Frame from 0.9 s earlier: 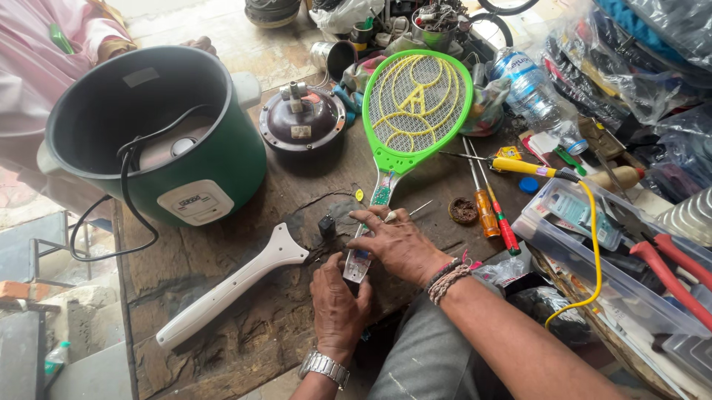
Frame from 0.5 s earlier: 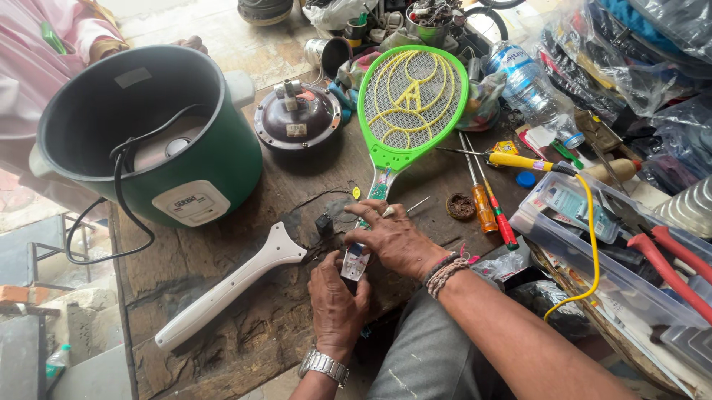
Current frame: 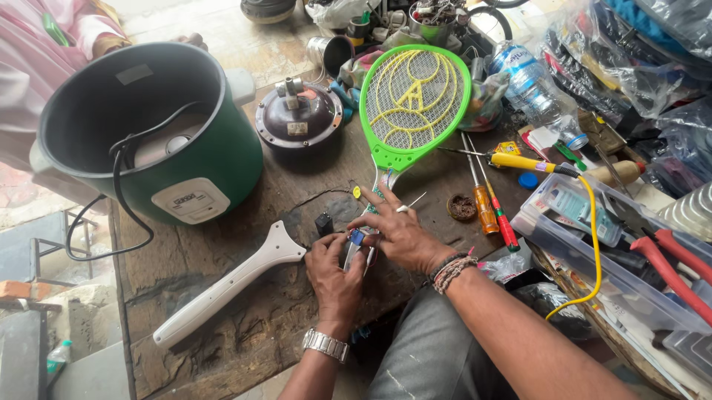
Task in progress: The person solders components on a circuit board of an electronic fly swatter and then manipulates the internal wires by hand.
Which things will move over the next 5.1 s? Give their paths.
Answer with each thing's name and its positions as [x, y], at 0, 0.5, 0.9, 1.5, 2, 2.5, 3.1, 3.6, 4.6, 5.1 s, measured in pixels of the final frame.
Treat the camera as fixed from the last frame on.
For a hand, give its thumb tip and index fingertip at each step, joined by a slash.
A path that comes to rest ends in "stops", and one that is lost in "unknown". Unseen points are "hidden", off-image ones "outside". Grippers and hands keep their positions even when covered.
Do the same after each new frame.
small blue and white battery: [357, 238] [358, 247] [366, 240] [367, 238] [362, 242] [346, 249] [345, 251] [367, 240] stops
left hand: [362, 251]/[347, 232] [366, 248]/[353, 247] [373, 248]/[359, 243] [373, 247]/[359, 241] [360, 247]/[355, 243] [353, 253]/[342, 248] [351, 261]/[337, 250] [375, 254]/[358, 248] [370, 256]/[359, 251] [360, 252]/[355, 243]
right hand: [365, 241]/[352, 225] [394, 225]/[393, 205] [393, 226]/[391, 211] [391, 229]/[390, 215] [391, 227]/[388, 216] [391, 228]/[388, 216] [390, 229]/[389, 216] [391, 230]/[389, 216] [388, 238]/[385, 226] [387, 239]/[384, 227]

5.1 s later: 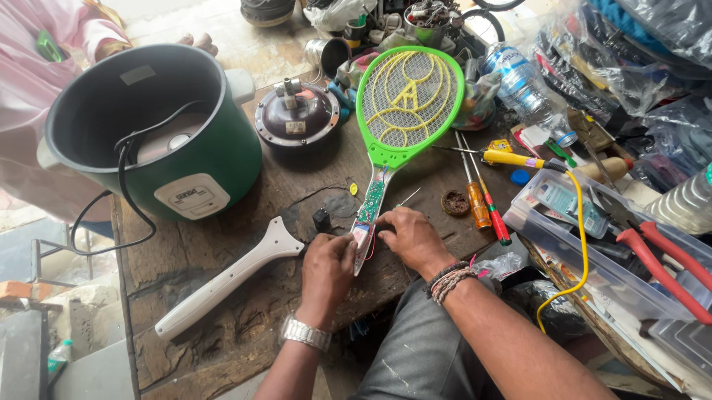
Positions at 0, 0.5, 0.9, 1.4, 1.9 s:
left hand: [355, 246]/[350, 238] [357, 244]/[352, 242] [364, 242]/[344, 227] [370, 247]/[357, 239] [376, 259]/[353, 229]
right hand: [381, 234]/[378, 222] [361, 250]/[357, 239] [385, 217]/[383, 209] [387, 229]/[381, 224] [389, 222]/[388, 218]

